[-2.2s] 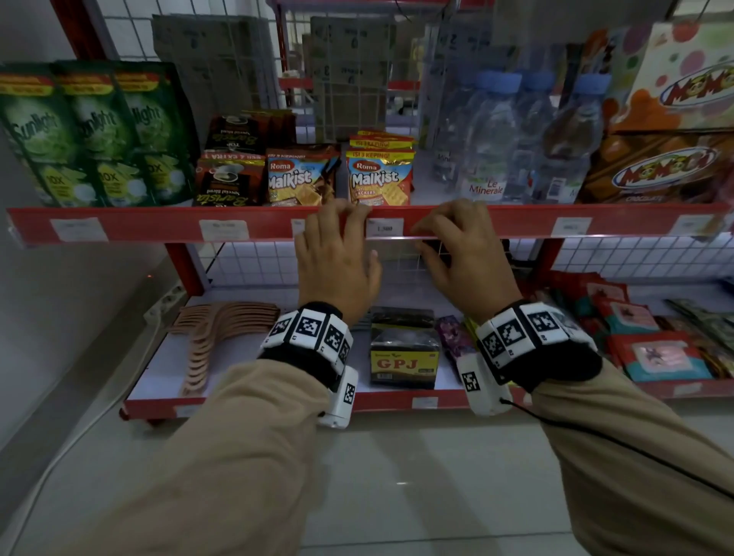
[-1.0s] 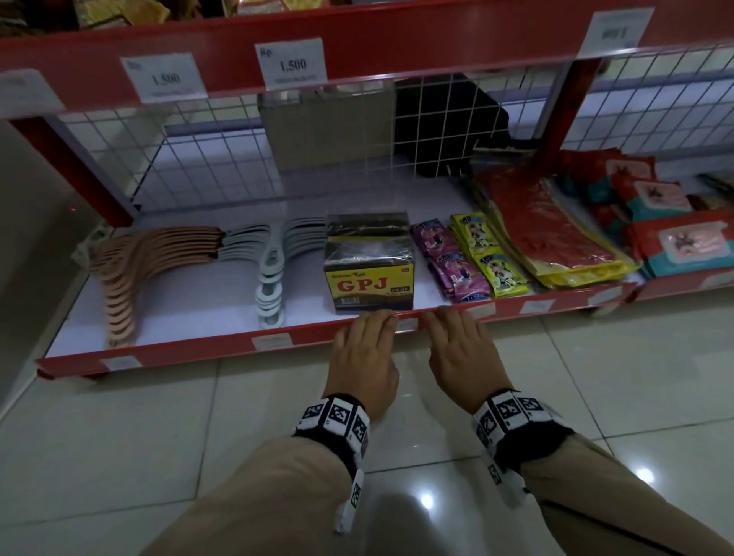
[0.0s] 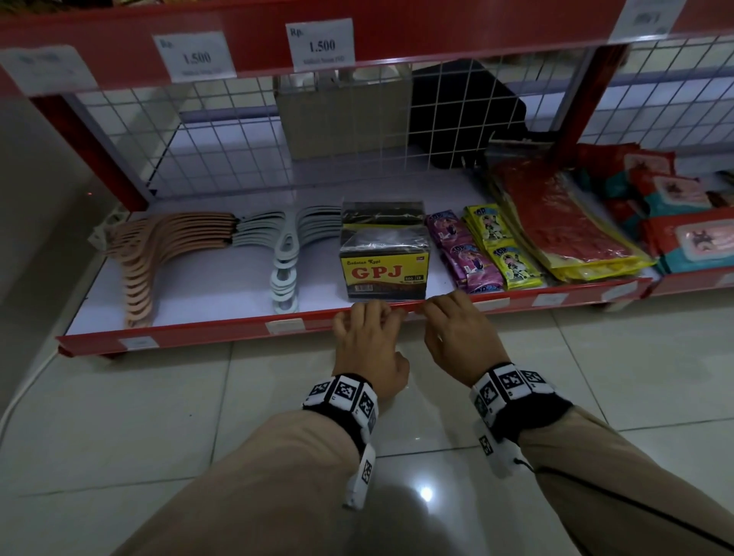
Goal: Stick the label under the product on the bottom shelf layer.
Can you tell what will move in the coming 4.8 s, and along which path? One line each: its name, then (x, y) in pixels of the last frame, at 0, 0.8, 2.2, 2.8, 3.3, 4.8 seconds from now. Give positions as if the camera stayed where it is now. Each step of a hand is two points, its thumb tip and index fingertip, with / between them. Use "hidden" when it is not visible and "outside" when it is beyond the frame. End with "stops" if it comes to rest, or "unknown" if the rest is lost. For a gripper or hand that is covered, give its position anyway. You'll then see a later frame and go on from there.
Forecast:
small white price label: (413, 315) (417, 304) (397, 315) stops
left hand: (400, 355)/(401, 313) (402, 315)/(394, 306) (386, 324)/(380, 311) (383, 325)/(377, 313) (385, 326)/(383, 308) (457, 343)/(470, 310)
right hand: (437, 329)/(429, 318) (417, 311)/(423, 297) (412, 310)/(409, 302) (416, 314)/(413, 310) (441, 328)/(434, 310) (503, 327)/(503, 310)

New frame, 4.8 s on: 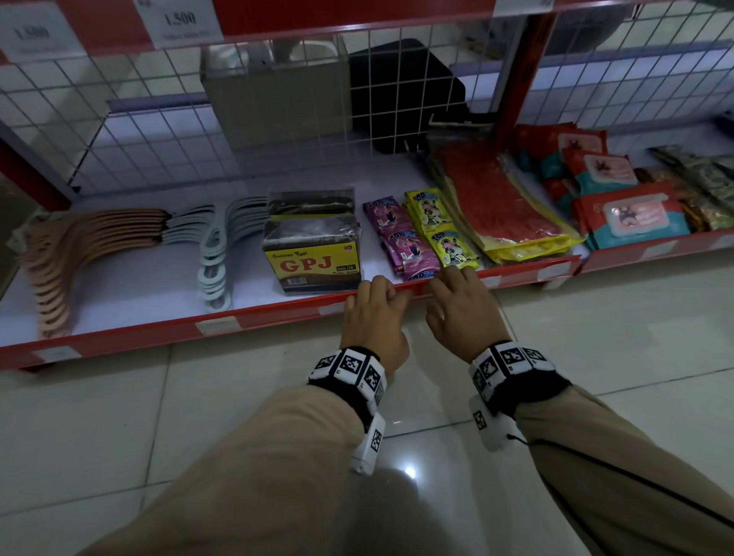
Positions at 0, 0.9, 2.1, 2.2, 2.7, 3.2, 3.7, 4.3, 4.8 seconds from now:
left hand: (394, 331)/(406, 297) (398, 295)/(391, 293) (405, 320)/(405, 284) (405, 320)/(406, 286) (400, 318)/(408, 287) (396, 316)/(400, 289) (412, 319)/(412, 284) (453, 320)/(460, 280) (456, 318)/(461, 283)
right hand: (439, 312)/(438, 295) (408, 300)/(416, 281) (445, 285)/(436, 283) (444, 290)/(436, 283) (446, 293)/(444, 291) (458, 293)/(457, 286) (491, 296)/(487, 279) (495, 294)/(487, 283) (489, 296)/(487, 285)

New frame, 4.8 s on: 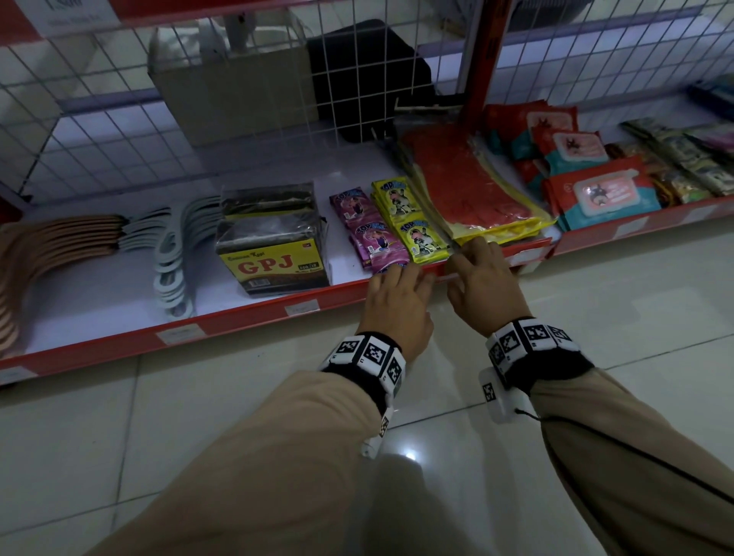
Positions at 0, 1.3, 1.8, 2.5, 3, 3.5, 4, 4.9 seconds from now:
left hand: (426, 310)/(430, 274) (429, 280)/(424, 261) (434, 289)/(429, 264) (428, 292)/(428, 269) (425, 291)/(428, 266) (421, 299)/(416, 265) (340, 132)/(339, 93) outside
right hand: (460, 285)/(458, 274) (471, 256)/(459, 250) (466, 264)/(458, 259) (469, 276)/(463, 271) (469, 281)/(461, 264) (467, 279)/(455, 245) (412, 112)/(400, 57) outside

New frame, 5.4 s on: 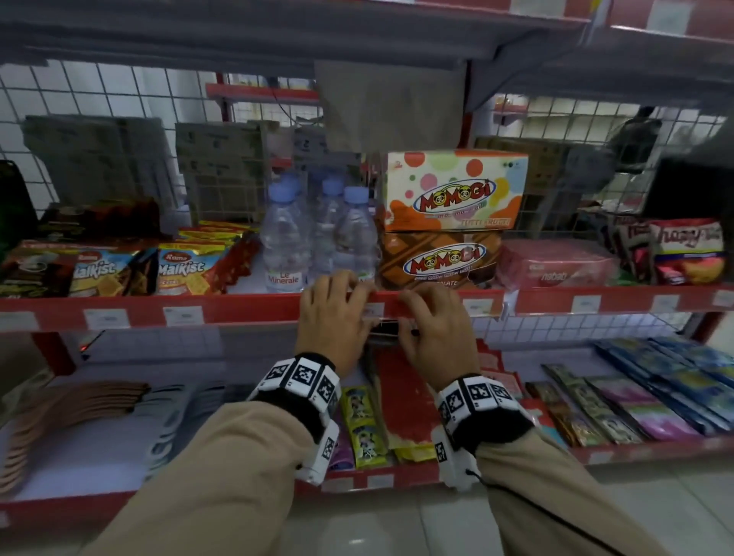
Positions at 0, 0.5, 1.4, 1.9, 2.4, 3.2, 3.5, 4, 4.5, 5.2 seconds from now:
white 3.500 price label: (374, 311) (374, 311) (374, 311) (374, 311) (357, 309) (345, 291) (350, 286) (323, 301) (324, 310) (323, 314)
left hand: (375, 318)/(368, 286) (370, 318)/(362, 293) (354, 328)/(351, 299) (350, 330)/(345, 308) (345, 310)/(338, 305) (332, 296)/(325, 303) (327, 306)/(325, 301) (309, 315)/(307, 297) (303, 311)/(305, 302) (299, 311)/(302, 304)
right hand: (406, 321)/(406, 298) (396, 317)/(403, 295) (380, 316)/(376, 301) (370, 314)/(368, 295) (372, 308)/(366, 300) (349, 286)/(349, 281) (368, 282)/(358, 280) (339, 296)/(331, 292) (340, 308)/(340, 300) (339, 308)/(340, 302)

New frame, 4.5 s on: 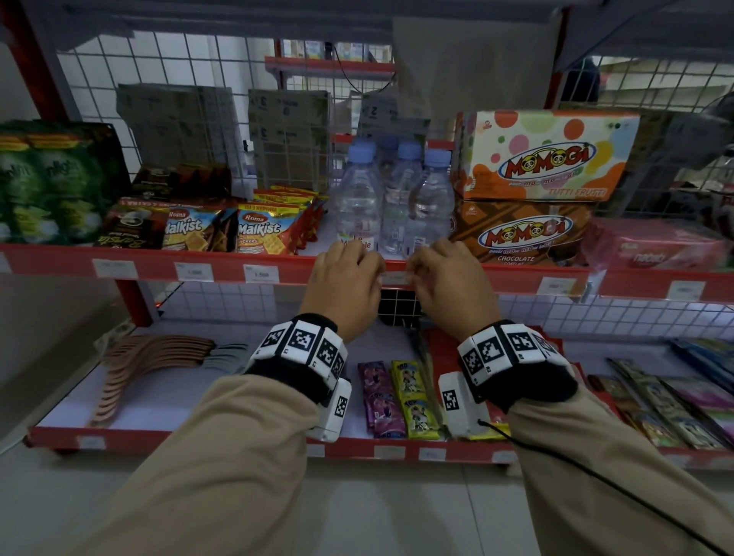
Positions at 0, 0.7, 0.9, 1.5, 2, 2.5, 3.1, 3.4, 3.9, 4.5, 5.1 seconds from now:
white 1.000 price label: (556, 285) (556, 285) (556, 285) hidden hidden (554, 259) (540, 268) (549, 267) (540, 284) stops
left hand: (376, 276)/(377, 268) (371, 276)/(373, 269) (372, 277)/(375, 269) (471, 306)/(485, 269) (500, 297)/(509, 273) (519, 282)/(511, 272) (525, 275)/(512, 268) (523, 283)/(517, 274) (524, 279)/(519, 273) stops
right hand: (412, 276)/(412, 269) (411, 276)/(412, 271) (422, 284)/(421, 270) (530, 290)/(538, 276) (554, 284)/(546, 277) (569, 262)/(574, 248) (562, 265)/(558, 259) (573, 264)/(567, 263) (564, 284)/(557, 275) stops

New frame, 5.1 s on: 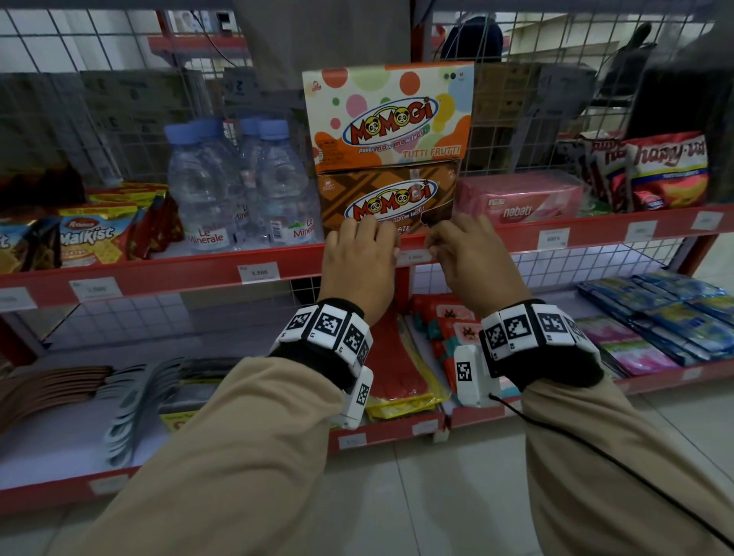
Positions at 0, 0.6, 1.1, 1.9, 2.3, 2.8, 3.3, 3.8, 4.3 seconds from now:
small white price label: (424, 428) (424, 428) (424, 428) (424, 428) (424, 428) (424, 428) (424, 428) (413, 417) (413, 425)
left hand: (390, 247)/(387, 242) (391, 302)/(391, 272) (404, 439)/(408, 408) (399, 454)/(404, 417) (399, 449)/(405, 422) (407, 464)/(409, 424) (411, 465)/(409, 430) (407, 422)/(403, 419) (406, 428)/(400, 432)
right hand: (435, 247)/(430, 244) (449, 282)/(443, 274) (447, 429)/(442, 406) (440, 441)/(436, 419) (440, 439)/(428, 425) (440, 443)/(431, 427) (435, 443)/(431, 431) (418, 417)/(420, 413) (419, 422)/(423, 420)

